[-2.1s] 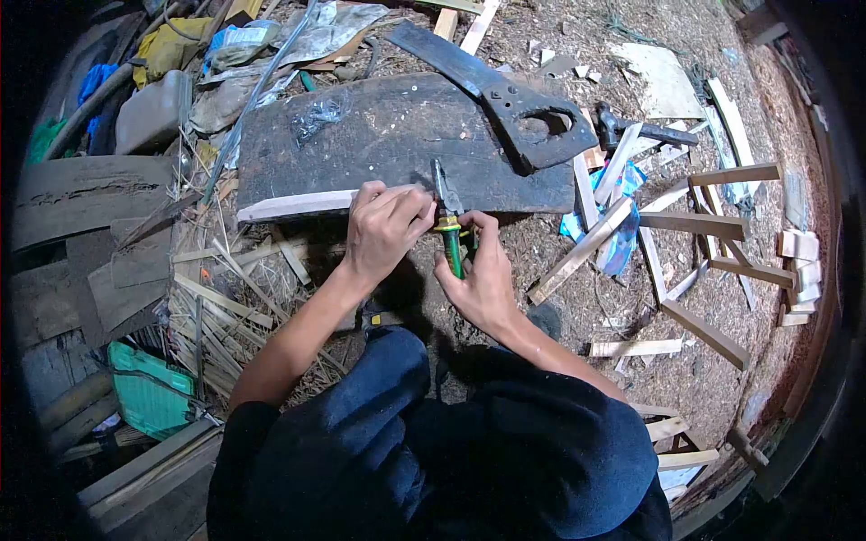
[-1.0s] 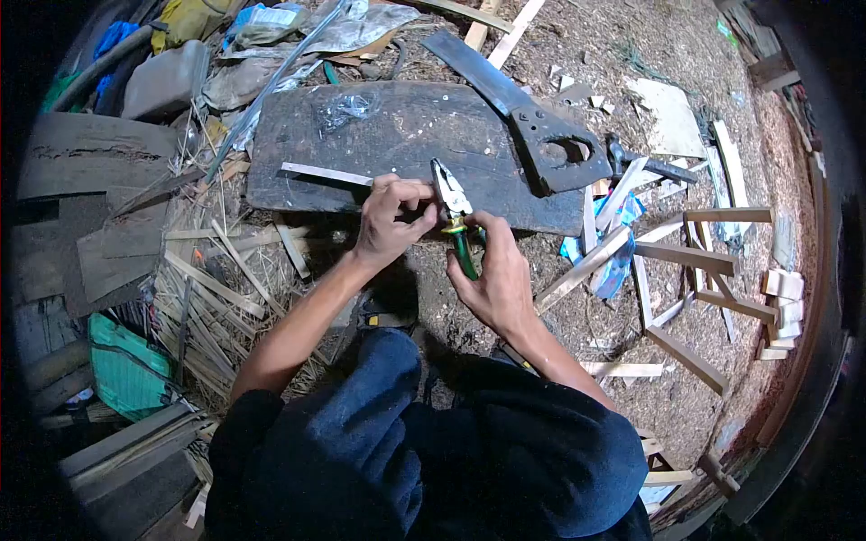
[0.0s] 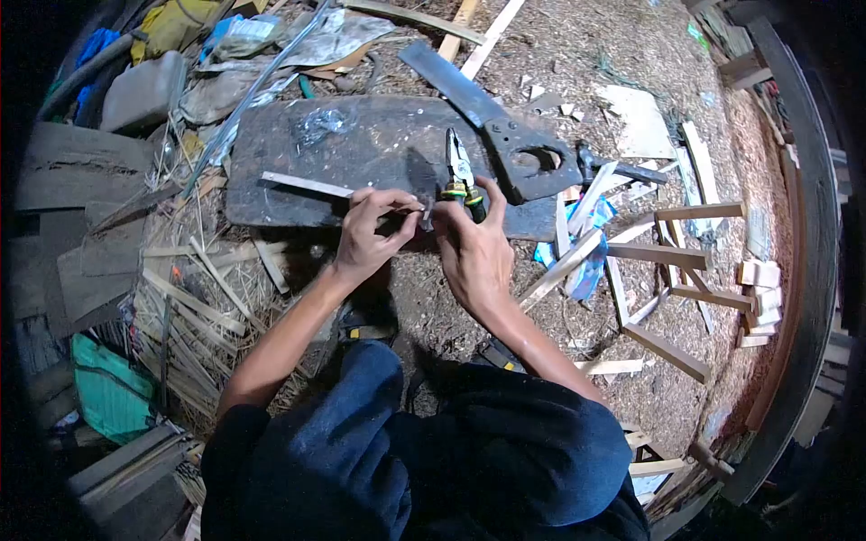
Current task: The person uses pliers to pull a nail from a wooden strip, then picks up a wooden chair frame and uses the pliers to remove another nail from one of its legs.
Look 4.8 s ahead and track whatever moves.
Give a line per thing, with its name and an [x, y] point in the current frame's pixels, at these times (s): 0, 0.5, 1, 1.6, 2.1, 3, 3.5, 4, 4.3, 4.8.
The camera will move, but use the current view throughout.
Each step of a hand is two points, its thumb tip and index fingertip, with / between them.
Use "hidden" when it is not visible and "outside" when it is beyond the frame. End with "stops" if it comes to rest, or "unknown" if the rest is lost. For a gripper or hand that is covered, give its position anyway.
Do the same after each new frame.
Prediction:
green-handled pliers: [461, 188] [455, 182] [455, 173] [454, 184] [443, 214] [463, 193] [511, 192] [497, 169] [491, 167] [480, 163]
left hand: [413, 216]/[406, 197] [414, 216]/[407, 189] [421, 203]/[416, 194] [419, 209]/[415, 199] [412, 211]/[412, 200] [408, 213]/[405, 192] [425, 215]/[420, 193] [432, 214]/[424, 195] [429, 214]/[420, 199] [425, 212]/[416, 199]
right hand: [441, 231]/[441, 205] [428, 218]/[437, 201] [432, 205]/[440, 189] [447, 224]/[447, 183] [434, 258]/[449, 196] [445, 227]/[471, 187] [479, 223]/[481, 209] [469, 200]/[475, 191] [463, 200]/[469, 189] [456, 202]/[460, 188]

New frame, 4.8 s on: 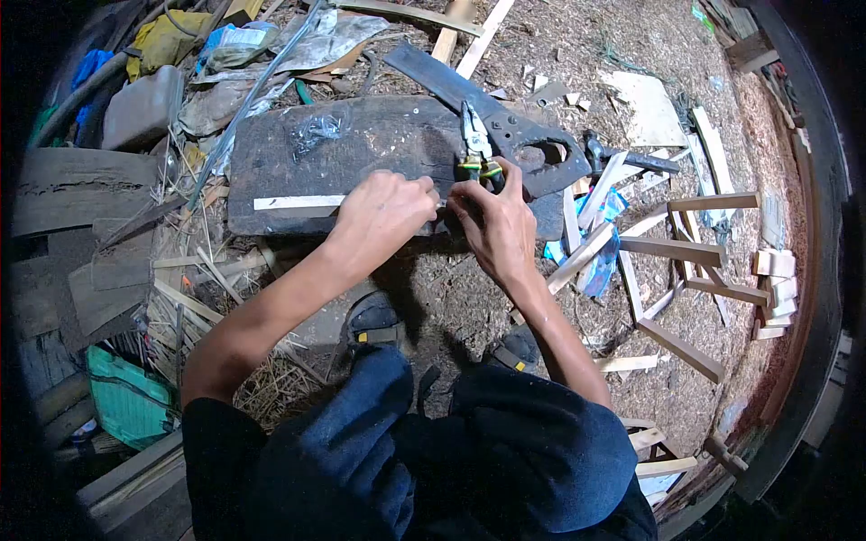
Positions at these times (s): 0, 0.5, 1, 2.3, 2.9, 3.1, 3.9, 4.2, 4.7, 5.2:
green-handled pliers: [479, 162] [493, 190] [477, 213] [457, 214] [460, 153] [451, 163] [453, 172] [463, 189] [494, 220] [463, 214]
thin pale wooden strip: [352, 202] [352, 207] [356, 222] [360, 227] stops
right hand: [456, 205]/[459, 190] [488, 235]/[524, 174] [483, 262]/[489, 199] [463, 260]/[464, 197] [447, 201]/[444, 184] [443, 205]/[444, 190] [446, 202]/[449, 188] [453, 222]/[460, 166] [504, 268]/[518, 208] [470, 264]/[469, 205]

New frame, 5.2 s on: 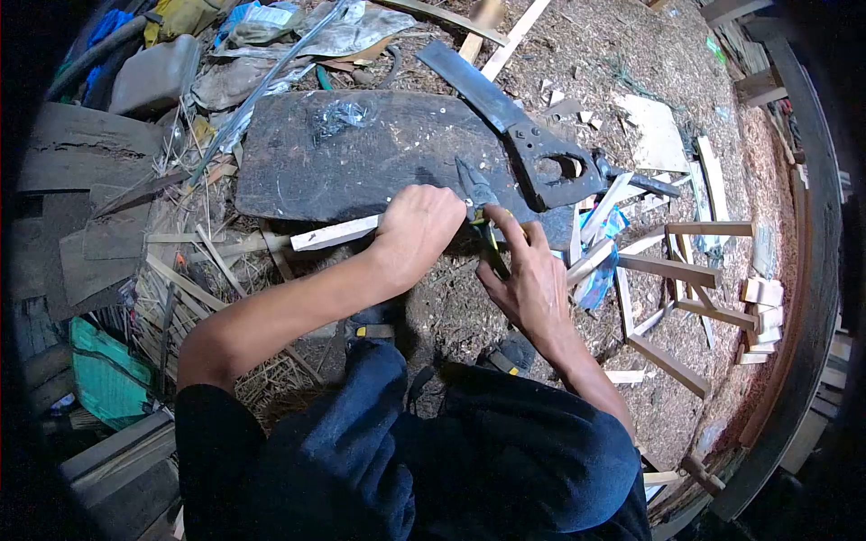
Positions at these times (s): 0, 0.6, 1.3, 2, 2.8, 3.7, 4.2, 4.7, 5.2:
green-handled pliers: [486, 216] [501, 164] [501, 167] [501, 167] [501, 167] [501, 167] [501, 170] [503, 177] [505, 218]
thin pale wooden strip: [380, 222] [370, 206] [396, 179] stops
left hand: [435, 215]/[433, 216] [433, 216]/[423, 206] [455, 221]/[461, 197] [461, 221]/[468, 199] [469, 218]/[467, 200] [473, 218]/[471, 203] [476, 218]/[468, 212] [476, 219]/[468, 212] [470, 223]/[465, 210]
right hand: [486, 265]/[492, 208] [473, 214]/[464, 191] [493, 197]/[500, 181] [495, 217]/[493, 203] [495, 210]/[500, 202] [489, 214]/[493, 205] [496, 224]/[512, 182] [501, 222]/[538, 184] [485, 256]/[526, 214]

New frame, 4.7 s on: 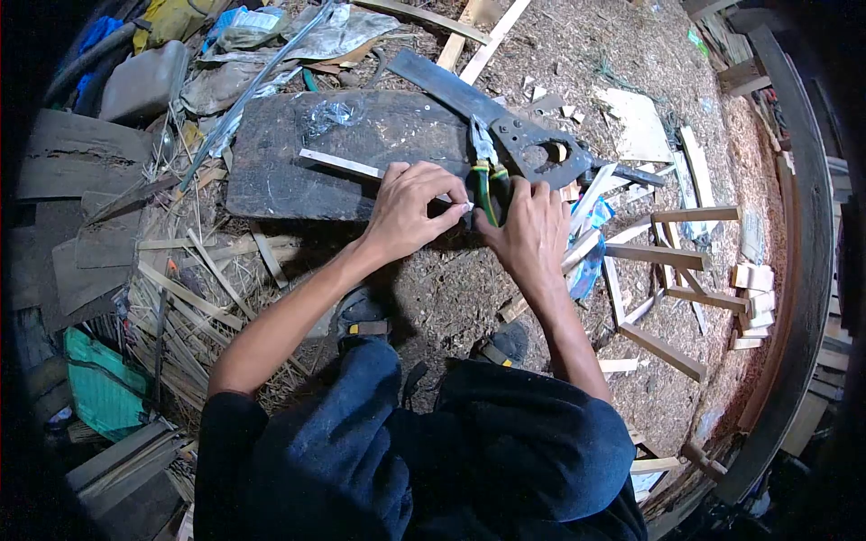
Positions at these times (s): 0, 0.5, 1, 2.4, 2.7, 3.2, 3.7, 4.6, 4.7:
green-handled pliers: [487, 169] [491, 207] [480, 215] [500, 208] stops
thin pale wooden strip: [387, 176] [385, 176] [383, 176] [383, 214] stops
left hand: [463, 210]/[455, 203] [457, 214]/[452, 202] [458, 212]/[453, 200] [448, 212]/[445, 191] [454, 212]/[445, 198] [453, 214]/[447, 196] [453, 216]/[445, 199] [445, 208]/[438, 201] [445, 210]/[439, 203]
right hand: [487, 212]/[522, 174] [472, 245]/[511, 203] [472, 259]/[507, 210] [489, 250]/[525, 209] [493, 250]/[526, 213] [494, 238]/[520, 223] [501, 237]/[524, 217] [499, 236]/[529, 208] [499, 243]/[528, 215]

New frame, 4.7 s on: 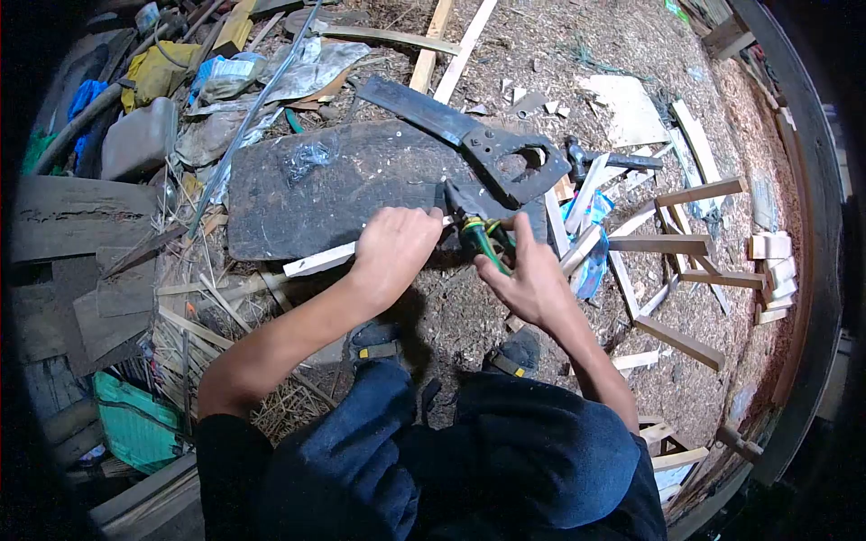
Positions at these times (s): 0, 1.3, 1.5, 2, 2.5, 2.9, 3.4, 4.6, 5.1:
green-handled pliers: [476, 227] [469, 229] [462, 238] [467, 235] [468, 233] [472, 224] [468, 238] [484, 213] [495, 217]
thin pale wooden strip: [369, 243] [372, 246] [372, 249] [377, 253] [377, 252] [378, 253] [380, 253] [379, 258] [355, 259]
left hand: [426, 233]/[419, 228] [420, 232]/[416, 235] [420, 236]/[417, 241] [418, 241]/[418, 244] [421, 238]/[421, 242] [419, 241]/[418, 246] [420, 243]/[420, 248] [418, 242]/[417, 244] [420, 244]/[395, 239]
right hand: [481, 261]/[509, 226] [474, 271]/[496, 220] [470, 281]/[485, 229] [477, 276]/[493, 228] [475, 274]/[494, 222] [472, 268]/[499, 217] [470, 275]/[496, 226] [468, 261]/[502, 223] [484, 256]/[506, 230]

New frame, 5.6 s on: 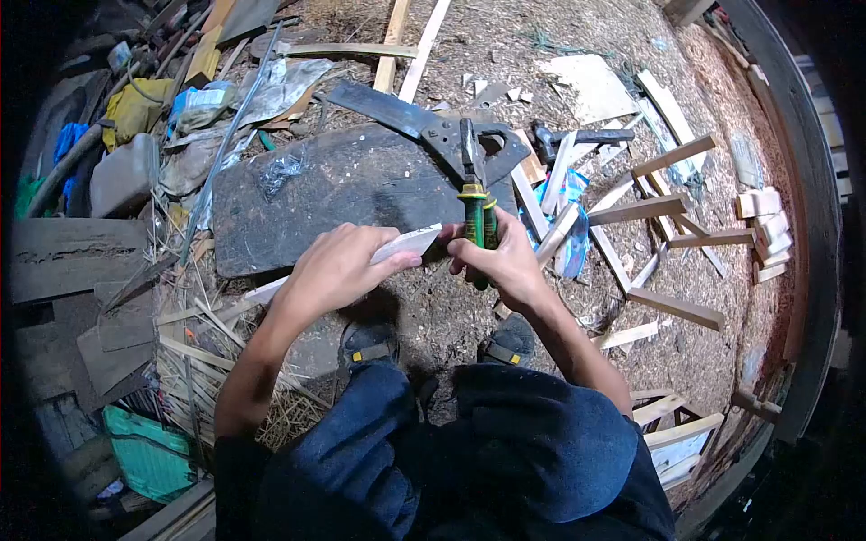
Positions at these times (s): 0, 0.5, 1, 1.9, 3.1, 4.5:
green-handled pliers: [475, 197] [509, 212] [629, 281] [644, 318] [644, 311] [645, 285]
thin pale wooden strip: [346, 265] [385, 268] [530, 264] [605, 249] [612, 245] [605, 295]
left hand: [414, 262]/[393, 252] [451, 275]/[427, 264] [563, 292]/[567, 269] [607, 275]/[613, 276] [618, 265]/[616, 266] [614, 291]/[611, 267]
right hand: [449, 244]/[455, 220] [477, 257]/[488, 240] [604, 294]/[613, 285] [628, 327]/[636, 334] [629, 318]/[637, 326] [625, 282]/[623, 281]

